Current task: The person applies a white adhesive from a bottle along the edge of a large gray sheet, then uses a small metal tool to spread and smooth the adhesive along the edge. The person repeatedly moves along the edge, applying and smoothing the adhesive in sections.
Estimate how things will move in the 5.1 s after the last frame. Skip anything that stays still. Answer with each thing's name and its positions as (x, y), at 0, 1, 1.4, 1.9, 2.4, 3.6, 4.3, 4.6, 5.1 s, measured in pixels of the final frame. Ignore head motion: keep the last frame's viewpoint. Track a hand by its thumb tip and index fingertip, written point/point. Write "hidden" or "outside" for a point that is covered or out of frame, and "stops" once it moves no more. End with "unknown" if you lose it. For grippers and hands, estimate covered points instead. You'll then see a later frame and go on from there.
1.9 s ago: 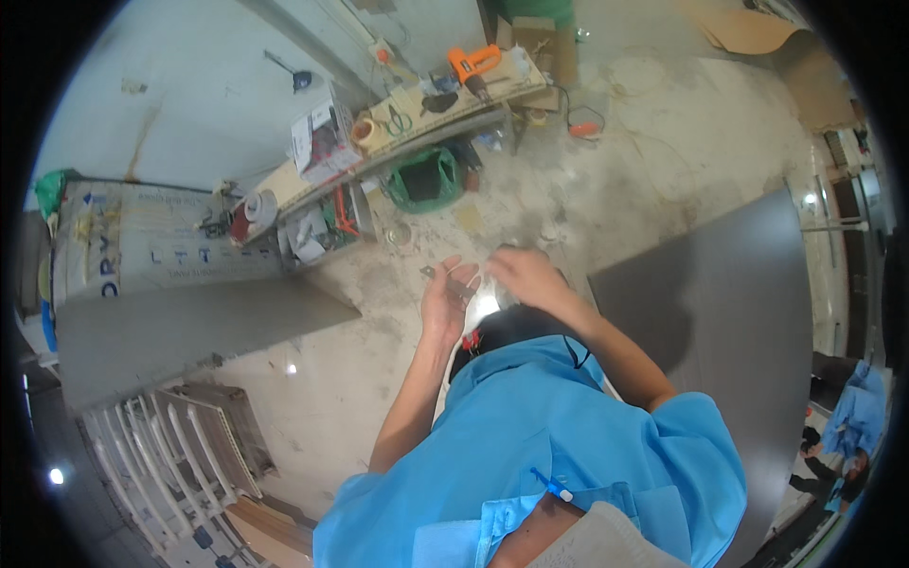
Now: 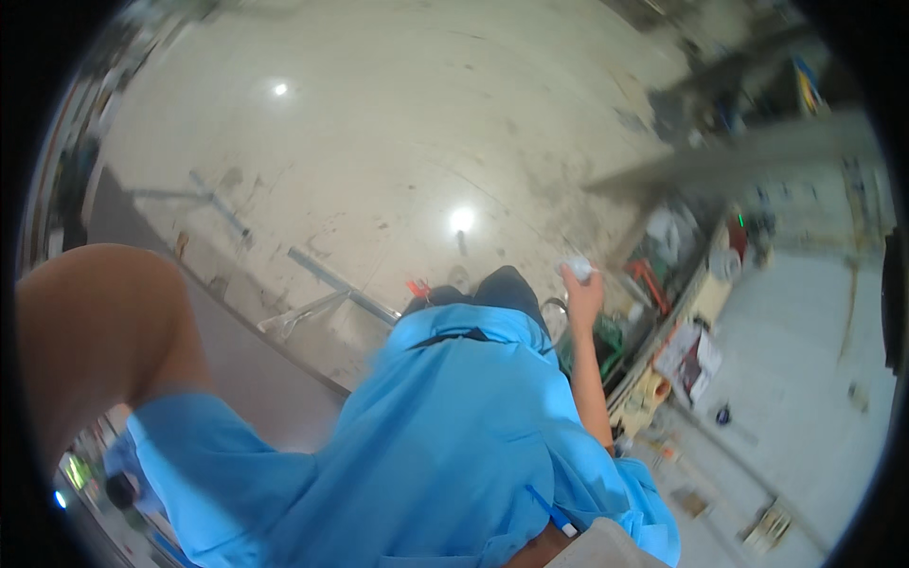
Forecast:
white plastic glue bottle: (578, 268) (294, 24) (277, 41) (152, 64) (105, 138) (105, 158) stops
thin metal scraper blade: hidden hidden (134, 139) (118, 154) (121, 165) (116, 158) stops
right hand: (565, 270)/(579, 265) (285, 31)/(294, 25) (266, 42)/(279, 39) (152, 71)/(154, 64) (107, 140)/(104, 143) (107, 152)/(104, 164) stops

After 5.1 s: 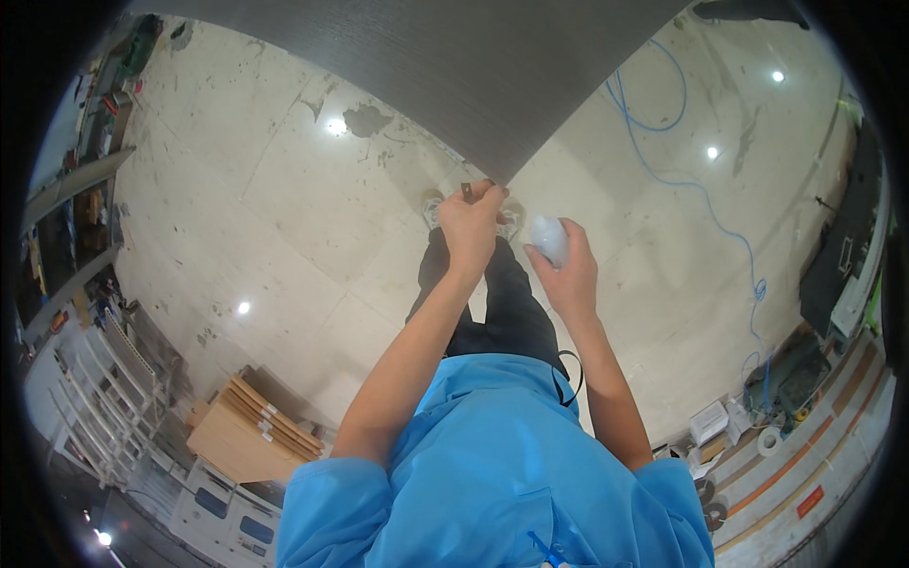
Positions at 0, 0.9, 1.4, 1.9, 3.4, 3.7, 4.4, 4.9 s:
white plastic glue bottle: (550, 240) (541, 229) (545, 231) (546, 229) (542, 230) (541, 228) (545, 233) (574, 232)
thin metal scraper blade: (467, 190) (464, 191) (466, 191) (464, 204) (475, 201) (476, 201) (473, 202) (460, 209)
right hand: (530, 247)/(560, 219) (529, 242)/(553, 213) (533, 245)/(556, 214) (535, 245)/(558, 213) (533, 243)/(553, 214) (532, 241)/(552, 214) (535, 247)/(557, 219) (557, 242)/(584, 216)

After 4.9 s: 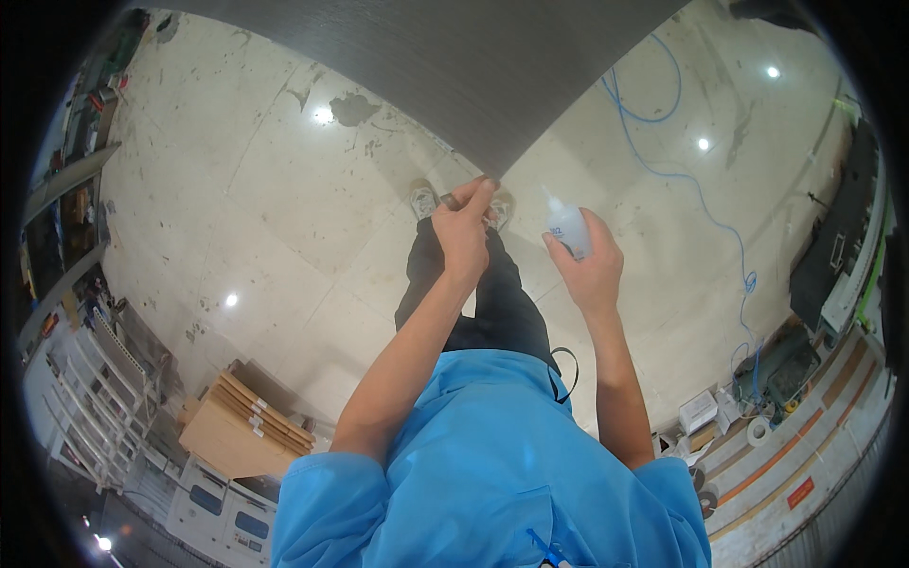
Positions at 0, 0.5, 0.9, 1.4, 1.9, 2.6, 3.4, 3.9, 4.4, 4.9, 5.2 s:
white plastic glue bottle: (568, 227) (574, 220) (580, 219) (603, 232) (583, 222) (517, 234) (531, 259) (600, 246) (631, 195) (506, 106) (505, 102)
thin metal scraper blade: (450, 202) (452, 200) (434, 195) (421, 189) (420, 183) (425, 170) (483, 280) (552, 273) (580, 231) (494, 201) (480, 168)
left hand: (488, 183)/(490, 180) (487, 183)/(483, 183) (471, 182)/(466, 183) (458, 178)/(452, 178) (458, 177)/(448, 175) (458, 171)/(450, 170) (506, 278)/(504, 279) (578, 265)/(568, 273) (570, 237)/(604, 221) (460, 157)/(522, 141) (461, 151)/(524, 140)
right hand: (550, 237)/(578, 211) (558, 227)/(586, 204) (563, 224)/(589, 207) (585, 233)/(612, 219) (566, 228)/(592, 210) (498, 238)/(528, 222) (502, 265)/(533, 243) (587, 293)/(618, 264) (563, 231)/(570, 235) (487, 218)/(493, 213) (473, 189)/(478, 180)

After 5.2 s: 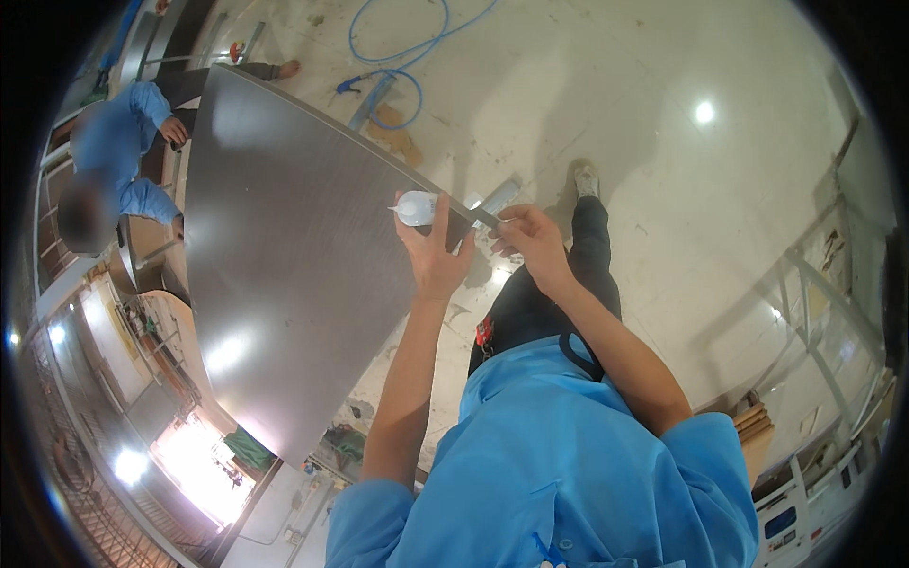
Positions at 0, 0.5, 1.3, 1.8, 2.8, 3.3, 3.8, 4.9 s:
white plastic glue bottle: (416, 209) (416, 208) (416, 208) (414, 211) (415, 212) (387, 269) hidden (429, 204)
thin metal scraper blade: (486, 217) (494, 205) (481, 214) (483, 211) (472, 210) (533, 197) hidden (624, 222)
left hand: (471, 233)/(445, 192) (469, 231)/(444, 191) (470, 232)/(447, 193) (468, 234)/(446, 195) (468, 235)/(445, 198) (449, 281)/(408, 245) (441, 276)/(403, 236) (460, 220)/(459, 204)
right hand: (504, 226)/(500, 216) (504, 214)/(502, 213) (492, 222)/(491, 222) (489, 216)/(490, 219) (484, 219)/(488, 223) (532, 202)/(532, 206) (515, 197)/(513, 199) (622, 234)/(622, 231)

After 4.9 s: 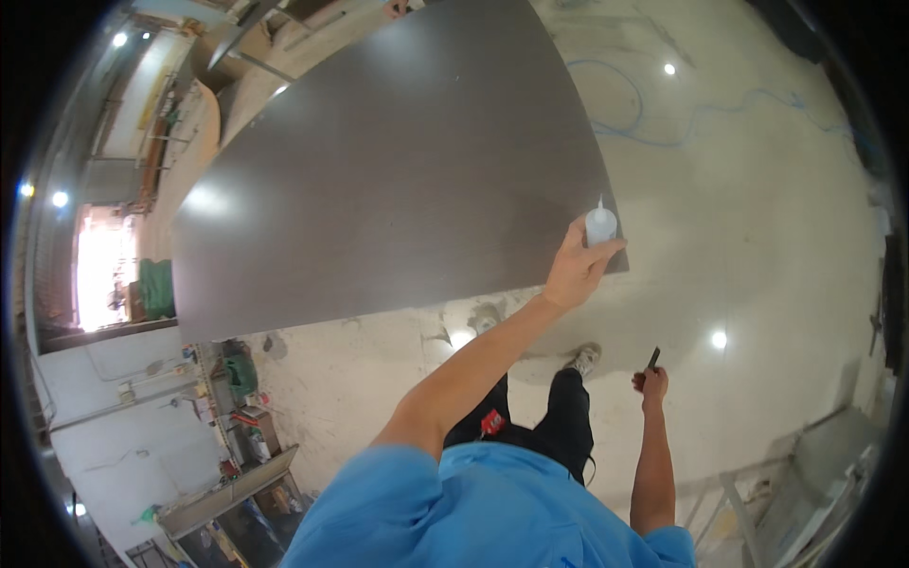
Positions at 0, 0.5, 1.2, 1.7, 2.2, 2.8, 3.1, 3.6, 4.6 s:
white plastic glue bottle: (601, 226) (440, 356) (315, 419) (238, 432) (207, 410) (200, 378) (203, 370) hidden hidden
thin metal scraper blade: (653, 359) (556, 313) (370, 294) (261, 315) (226, 323) (201, 329) (199, 330) (203, 336) (261, 390)
left hand: (609, 256)/(625, 244) (440, 375)/(449, 377) (327, 419)/(321, 415) (246, 430)/(237, 429) (211, 407)/(206, 410) (202, 375)/(199, 378) (205, 367)/(202, 371) (217, 371)/(214, 380) (235, 343)/(235, 336)
right hand: (647, 367)/(646, 365) (548, 317)/(559, 309) (376, 298)/(372, 287) (262, 317)/(260, 307) (219, 329)/(217, 322) (201, 334)/(200, 327) (200, 337)/(196, 331) (202, 343)/(203, 334) (259, 395)/(260, 390)

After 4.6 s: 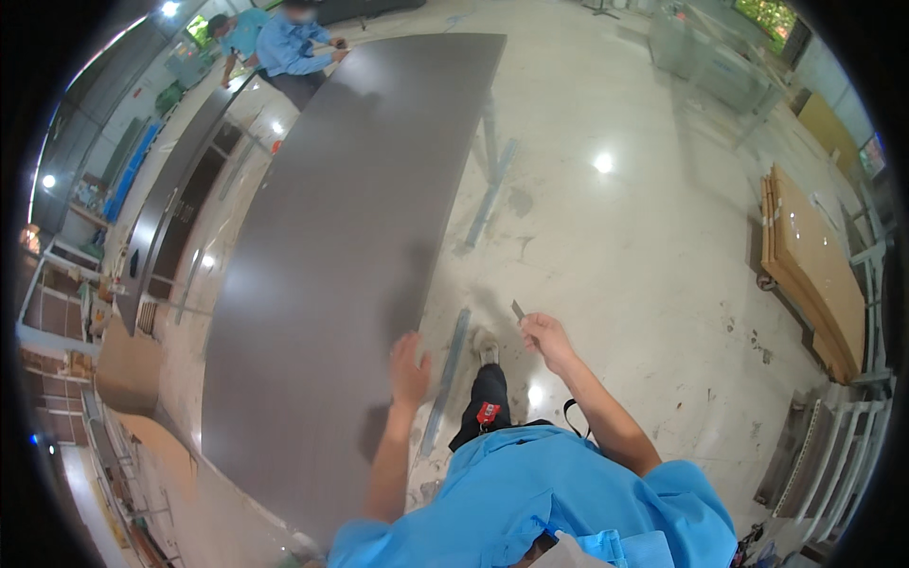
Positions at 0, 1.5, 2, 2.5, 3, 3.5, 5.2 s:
thin metal scraper blade: (518, 312) (503, 45) (502, 44) (504, 44) (507, 44) hidden hidden
small dark sanding pad: hidden (448, 130) (447, 130) (449, 131) (448, 129) (448, 127) (383, 205)
left hand: (430, 353)/(422, 335) (449, 130)/(441, 124) (449, 130)/(441, 125) (449, 131)/(442, 125) (448, 129)/(440, 123) (448, 128)/(441, 121) (385, 202)/(370, 196)
right hand: (525, 319)/(518, 325) (506, 49)/(505, 48) (506, 50)/(503, 49) (500, 95)/(490, 90) (507, 47)/(507, 46) (496, 110)/(487, 109) (485, 160)/(471, 149)

